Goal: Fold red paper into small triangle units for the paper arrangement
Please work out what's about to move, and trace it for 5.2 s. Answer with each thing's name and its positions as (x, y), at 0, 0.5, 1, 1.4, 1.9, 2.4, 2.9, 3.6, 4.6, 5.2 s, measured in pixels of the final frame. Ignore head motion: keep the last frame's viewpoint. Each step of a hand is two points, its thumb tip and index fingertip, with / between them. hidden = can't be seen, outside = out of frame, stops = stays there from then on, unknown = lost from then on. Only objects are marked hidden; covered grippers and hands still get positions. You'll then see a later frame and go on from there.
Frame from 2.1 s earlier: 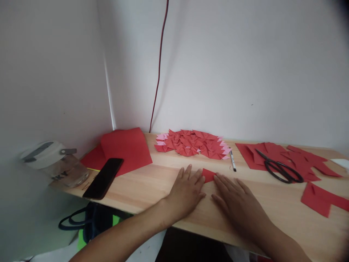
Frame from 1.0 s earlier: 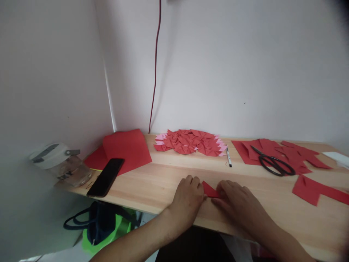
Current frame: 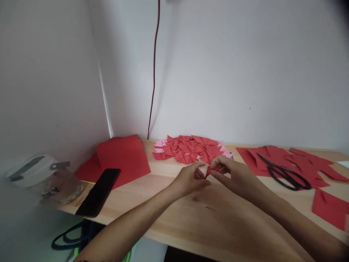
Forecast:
folded red paper triangle: (208, 172) (208, 170) (210, 168) (203, 168) (200, 166) (201, 166) (203, 166) (204, 170) (207, 181) (207, 182)
left hand: (211, 185)/(208, 163) (210, 183)/(213, 166) (209, 177)/(208, 162) (201, 173)/(199, 160) (203, 171)/(197, 160) (203, 167)/(205, 164) (201, 167)/(207, 163) (205, 170)/(210, 168) (204, 185)/(204, 182) (204, 187)/(203, 189)
right hand: (213, 170)/(214, 172) (214, 167)/(213, 162) (219, 169)/(214, 163) (217, 169)/(209, 165) (210, 175)/(205, 171) (211, 173)/(207, 171) (211, 170)/(212, 172) (211, 171)/(216, 174) (212, 181)/(218, 184) (212, 180)/(219, 185)

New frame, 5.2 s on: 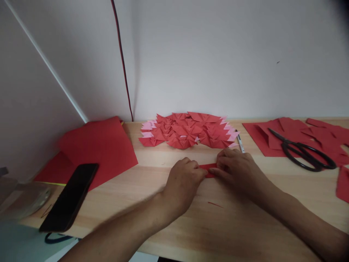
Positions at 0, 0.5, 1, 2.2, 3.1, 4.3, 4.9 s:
left hand: (204, 177)/(202, 180) (203, 177)/(204, 179) (204, 180)/(207, 180) (202, 179)/(204, 178) (203, 177)/(204, 177) (197, 187)/(200, 183) (203, 200)/(212, 187)
right hand: (213, 167)/(222, 172) (217, 168)/(222, 172) (218, 170)/(223, 173) (220, 167)/(224, 171) (223, 169)/(228, 174) (221, 200)/(209, 186) (221, 199)/(209, 188)

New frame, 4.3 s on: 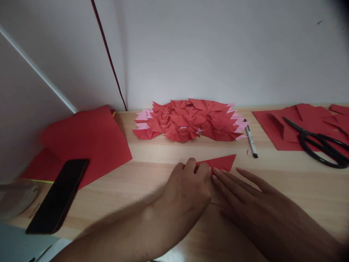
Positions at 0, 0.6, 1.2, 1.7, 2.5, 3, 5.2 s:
left hand: (198, 185)/(201, 180) (205, 201)/(215, 186) (205, 210)/(215, 187) (207, 211)/(216, 187) (200, 212)/(216, 190) (202, 206)/(219, 192) (187, 199)/(197, 206)
right hand: (226, 203)/(212, 185) (226, 201)/(211, 186) (255, 197)/(241, 206) (235, 199)/(211, 187) (226, 191)/(210, 184) (232, 203)/(213, 190) (298, 190)/(289, 190)

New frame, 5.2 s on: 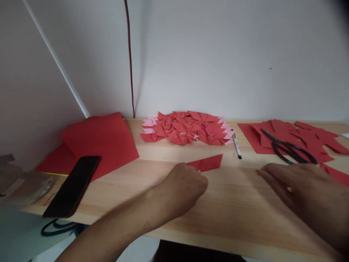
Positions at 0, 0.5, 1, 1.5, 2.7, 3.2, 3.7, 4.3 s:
left hand: (186, 188)/(194, 193) (193, 188)/(198, 192) (198, 190)/(205, 186) (197, 188)/(203, 188) (198, 182)/(205, 171) (197, 181)/(204, 172) (206, 174)/(196, 166) (206, 174)/(202, 167)
right hand: (266, 177)/(262, 179) (211, 179)/(206, 166) (213, 179)/(208, 165) (215, 176)/(212, 161) (218, 188)/(216, 163) (209, 185)/(206, 162) (217, 168)/(216, 166) (213, 167)/(215, 168)

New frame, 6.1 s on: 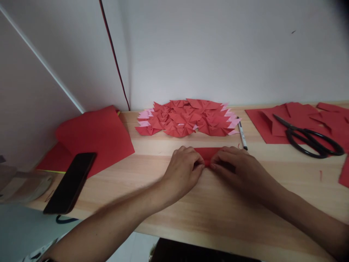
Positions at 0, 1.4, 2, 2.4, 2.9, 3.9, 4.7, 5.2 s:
left hand: (201, 166)/(202, 168) (202, 165)/(201, 167) (204, 172)/(199, 177) (202, 173)/(198, 178) (197, 177)/(195, 179) (196, 174)/(197, 177) (197, 173)/(195, 179) (203, 170)/(195, 175)
right hand: (213, 163)/(214, 168) (211, 164)/(215, 168) (210, 163)/(216, 167) (223, 181)/(208, 167) (225, 181)/(212, 173) (224, 183)/(211, 171) (222, 182)/(212, 171) (218, 178)/(207, 169)

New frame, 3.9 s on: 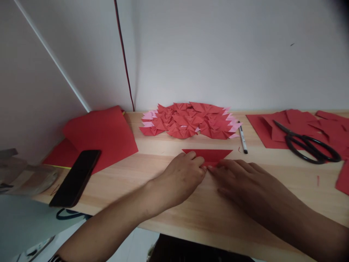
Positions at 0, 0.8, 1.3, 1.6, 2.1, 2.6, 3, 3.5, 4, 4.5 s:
left hand: (197, 174)/(198, 177) (199, 173)/(196, 179) (204, 170)/(197, 176) (203, 170)/(196, 176) (199, 172)/(192, 178) (196, 171)/(190, 179) (200, 169)/(197, 172) (201, 165)/(197, 163) (201, 166)/(198, 167) (198, 164)/(195, 162)
right hand: (224, 184)/(212, 172) (222, 182)/(213, 172) (219, 179)/(208, 170) (220, 179)/(214, 173) (219, 180)/(212, 173) (219, 182)/(206, 170) (217, 181)/(205, 170) (218, 167)/(212, 162) (219, 161)/(220, 167) (215, 158)/(220, 165)

